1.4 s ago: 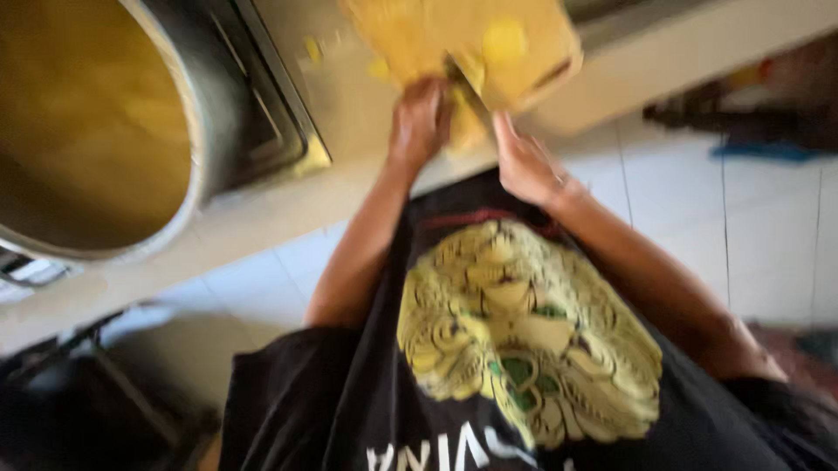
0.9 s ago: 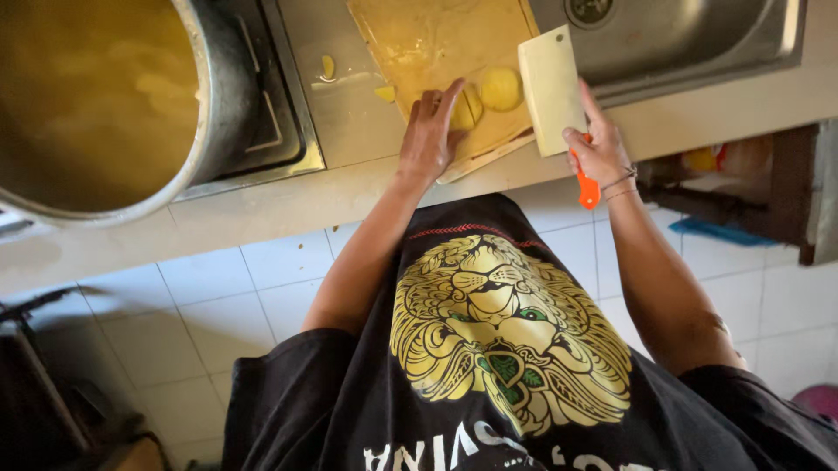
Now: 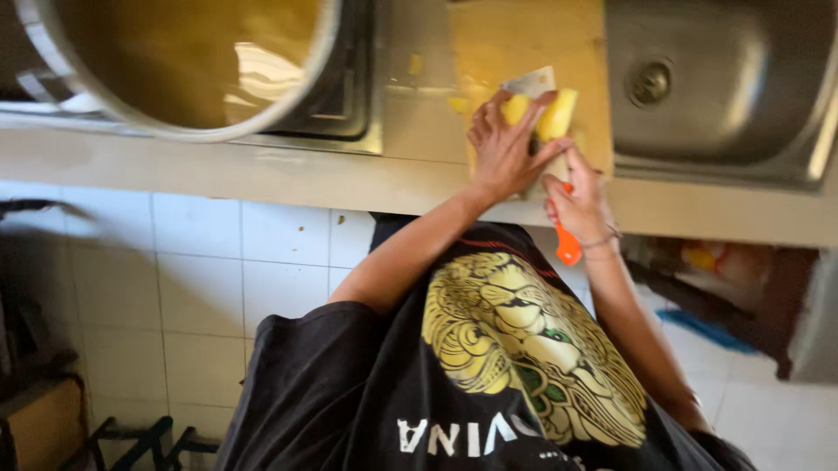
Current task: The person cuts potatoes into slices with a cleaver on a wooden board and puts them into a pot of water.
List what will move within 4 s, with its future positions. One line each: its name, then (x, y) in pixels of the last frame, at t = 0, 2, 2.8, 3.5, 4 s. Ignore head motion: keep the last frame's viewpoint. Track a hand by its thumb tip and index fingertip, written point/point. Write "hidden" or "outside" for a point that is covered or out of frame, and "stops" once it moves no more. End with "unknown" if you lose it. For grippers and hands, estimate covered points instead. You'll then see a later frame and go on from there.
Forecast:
cleaver with orange handle: (553, 154) (551, 145) (572, 236) (558, 217) (559, 207)
peeled potato: hidden hidden (276, 82) (292, 109) (279, 3)
left hand: (567, 142)/(550, 95) outside (299, 77)/(300, 56) (283, 121)/(273, 89) (290, 42)/outside
right hand: (542, 179)/(554, 132) (541, 194)/(594, 143) (552, 269)/(591, 243) (538, 255)/(574, 218) (544, 244)/(580, 207)

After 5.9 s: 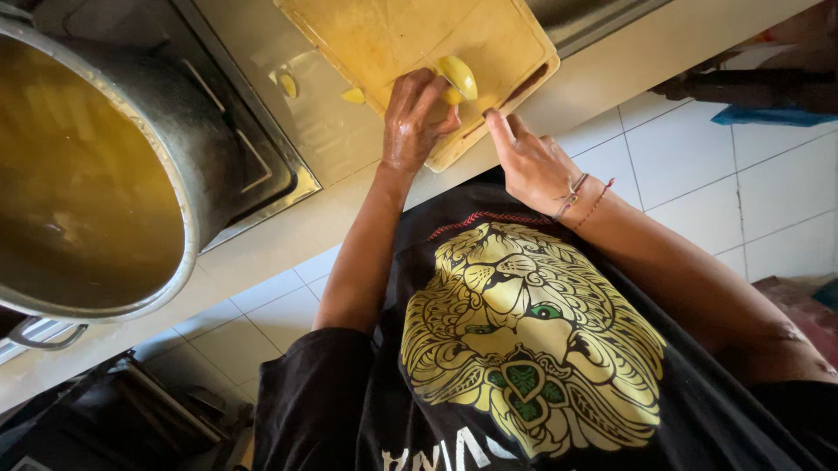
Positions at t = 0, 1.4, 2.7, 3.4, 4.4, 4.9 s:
cleaver with orange handle: (471, 99) (474, 90) (495, 148) (499, 88) (451, 72) (453, 94)
peeled potato: (453, 80) (442, 61) (444, 18) (426, 90) (438, 85) (436, 89)
left hand: (451, 110)/(444, 81) (455, 53)/(442, 33) (479, 16)/outside (434, 114)/(428, 56) (440, 104)/(432, 68) (429, 97)/(426, 73)
right hand: (514, 158)/(493, 115) (486, 129)/(493, 77) (535, 204)/(506, 171) (519, 140)/(521, 106) (493, 136)/(480, 101) (504, 154)/(482, 119)

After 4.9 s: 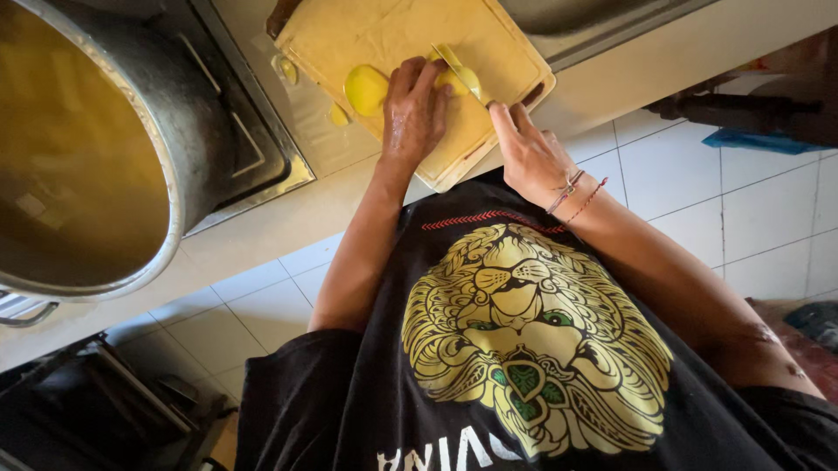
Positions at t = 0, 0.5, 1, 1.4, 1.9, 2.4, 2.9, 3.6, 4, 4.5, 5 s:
cleaver with orange handle: (469, 85) (468, 70) (458, 83) (483, 84) (463, 107) (446, 95) (458, 101) (454, 114) (461, 95) (458, 109) (474, 116)
peeled potato: (453, 79) (432, 83) (426, 92) (418, 108) (410, 98) stops
peeled potato half: (365, 89) (365, 89) (365, 89) (365, 89) (364, 92) (423, 96) (435, 91) (435, 98) (425, 105) (426, 101) (392, 100)
left hand: (444, 87)/(444, 63) (444, 89)/(439, 65) (439, 89)/(437, 69) (437, 92)/(436, 73) (376, 111)/(349, 73) (431, 117)/(416, 88) (440, 106)/(431, 81) (431, 112)/(425, 98) (432, 116)/(426, 105) (461, 135)/(469, 110) (413, 80)/(393, 41)
right hand: (515, 147)/(496, 111) (500, 121)/(495, 88) (502, 142)/(489, 110) (498, 109)/(503, 52) (509, 145)/(505, 121) (495, 149)/(479, 113) (503, 160)/(486, 123) (503, 165)/(478, 132) (493, 138)/(485, 97) (494, 158)/(465, 139) (523, 161)/(492, 142)

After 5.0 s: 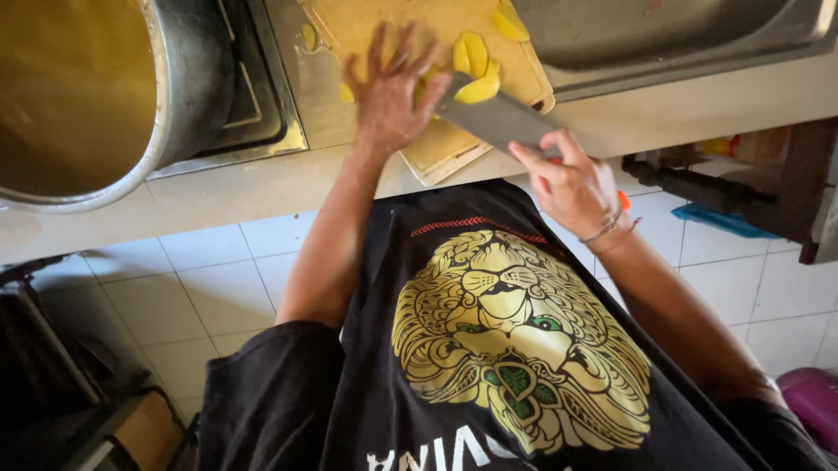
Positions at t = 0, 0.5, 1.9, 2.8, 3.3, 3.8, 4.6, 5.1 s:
cleaver with orange handle: (500, 120) (526, 110) (466, 111) (558, 68) (700, 177) (586, 64) (606, 103) (505, 99)
peeled potato: (475, 63) (475, 63) (405, 106) hidden hidden hidden hidden hidden
peeled potato half: (427, 89) (426, 87) (460, 86) hidden hidden hidden hidden hidden
peeled potato: hidden hidden hidden hidden hidden hidden outside (475, 65)
left hand: (449, 76)/(439, 36) (441, 74)/(426, 46) (494, 99)/(467, 52) unknown
right hand: (536, 170)/(512, 147) (587, 149)/(565, 133) (484, 136)/(483, 140) (561, 133)/(577, 71) (692, 222)/(702, 191) (598, 131)/(617, 91) (591, 164)/(625, 128) (509, 150)/(521, 112)

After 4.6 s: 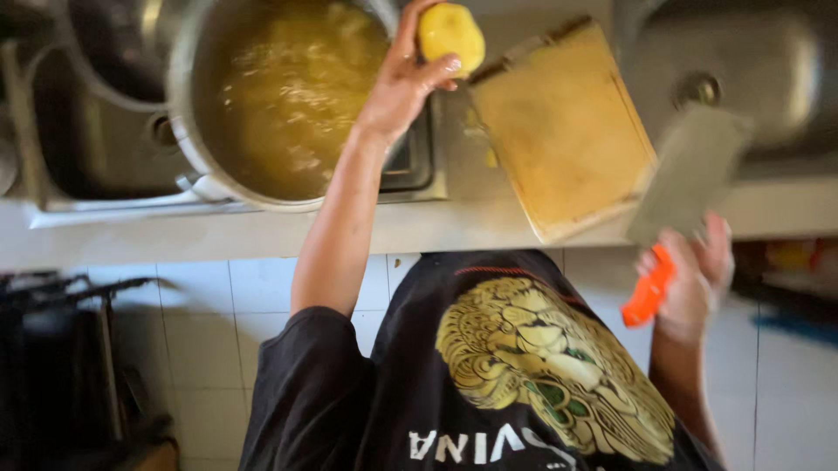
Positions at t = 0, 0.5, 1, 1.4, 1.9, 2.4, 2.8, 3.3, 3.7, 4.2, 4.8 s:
cleaver with orange handle: (683, 190) (587, 181) (595, 166) (586, 165) (576, 166) (563, 164) (568, 172) (568, 190) (557, 177) (602, 222) (565, 162)
peeled potato: (450, 39) (587, 148) (601, 147) (603, 148) (608, 147) (611, 150) (594, 145) (540, 149) (573, 142) (552, 140) (562, 147)
left hand: (453, 64)/(443, 14) (571, 166)/(571, 128) (567, 161)/(571, 150) (565, 165)/(572, 153) (567, 166)/(571, 155) (567, 165)/(570, 152) (573, 145)/(577, 130) (547, 135)/(547, 121) (598, 144)/(596, 114) (551, 170)/(538, 119) (538, 176)/(544, 141)
right hand: (667, 239)/(701, 213) (586, 224)/(601, 193) (600, 226)/(609, 186) (588, 229)/(599, 192) (574, 231)/(583, 201) (551, 229)/(574, 188) (553, 218)/(580, 180) (567, 231)/(590, 193) (566, 219)/(553, 189) (613, 276)/(607, 238) (581, 223)/(585, 191)

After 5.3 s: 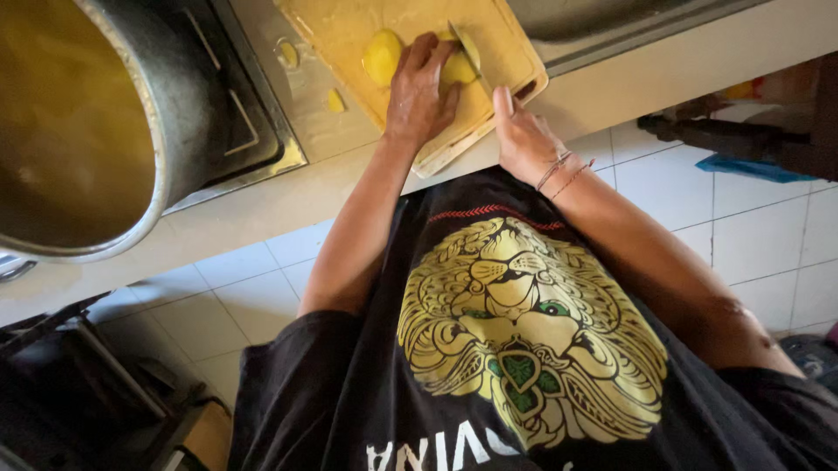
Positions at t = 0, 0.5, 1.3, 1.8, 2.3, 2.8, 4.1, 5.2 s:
cleaver with orange handle: (473, 63) (467, 70) (472, 86) (448, 81) (468, 77) (452, 74) (465, 80) (439, 142)
peeled potato: (460, 62) (456, 55) (474, 38) (474, 38) (474, 38) (474, 38) (425, 58) hidden
peeled potato half: (382, 58) (382, 58) (417, 77) (432, 75) (435, 73) (444, 59) (401, 59) hidden
left hand: (454, 89)/(455, 46) (446, 79)/(445, 52) (420, 102)/(406, 56) (432, 96)/(425, 62) (437, 93)/(427, 65) (431, 83)/(428, 60) (469, 69)/(403, 34) unknown
right hand: (510, 135)/(504, 94) (509, 136)/(499, 102) (501, 140)/(503, 90) (492, 146)/(480, 108) (498, 138)/(498, 97) (492, 141)/(483, 102) (478, 117)/(464, 65) (444, 204)/(453, 110)

